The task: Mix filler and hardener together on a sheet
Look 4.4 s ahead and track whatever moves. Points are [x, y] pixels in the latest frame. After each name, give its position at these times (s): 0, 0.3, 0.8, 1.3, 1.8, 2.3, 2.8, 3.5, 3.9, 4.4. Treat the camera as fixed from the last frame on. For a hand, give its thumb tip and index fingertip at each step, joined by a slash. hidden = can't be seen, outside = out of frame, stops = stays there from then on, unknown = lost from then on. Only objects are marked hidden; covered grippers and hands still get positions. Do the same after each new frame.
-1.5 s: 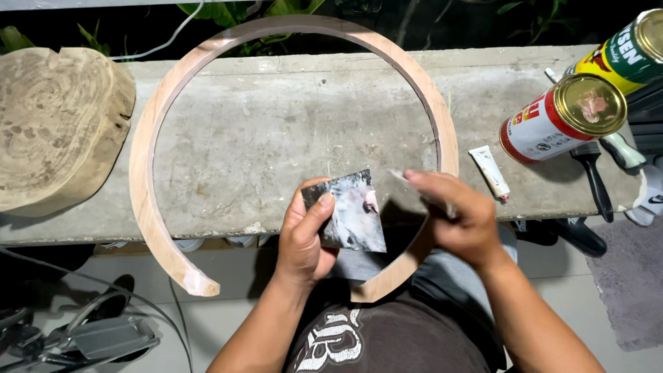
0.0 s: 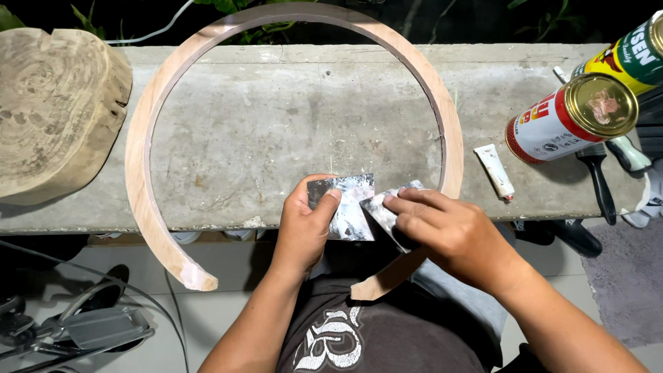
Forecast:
metal sheet with pink filler: [343, 207] [342, 210] [339, 212] [336, 213] [338, 211] [324, 206] [363, 225] [343, 216] stops
stained metal scraper: [396, 214] [399, 214] [393, 215] [392, 219] [377, 224] [416, 199] [418, 193] [417, 196] [406, 215] [391, 222]
left hand: [335, 193]/[334, 179] [335, 194]/[332, 182] [333, 195]/[330, 184] [330, 197]/[328, 186] [333, 200]/[329, 189] [310, 189]/[307, 174] [353, 207]/[353, 192] [336, 198]/[333, 184] stops
right hand: [403, 222]/[396, 225] [405, 229]/[378, 222] [396, 227]/[373, 221] [395, 232]/[370, 227] [384, 249]/[362, 233] [423, 210]/[410, 186] [423, 171]/[418, 162] [422, 193]/[429, 171] [413, 213]/[419, 194] [407, 225]/[395, 228]

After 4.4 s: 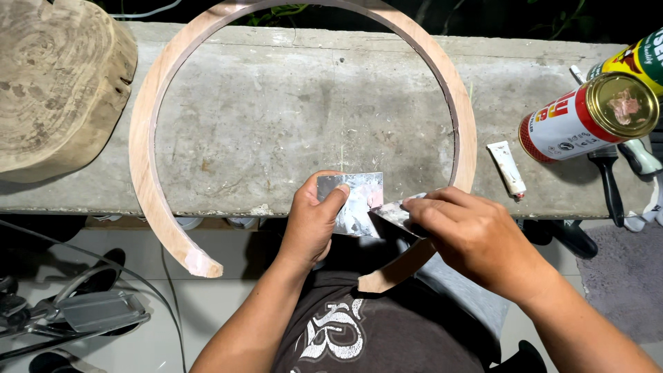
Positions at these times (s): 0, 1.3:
left hand: [342, 187]/[340, 177] [340, 173]/[337, 159]
right hand: [423, 217]/[410, 220] [422, 204]/[418, 193]

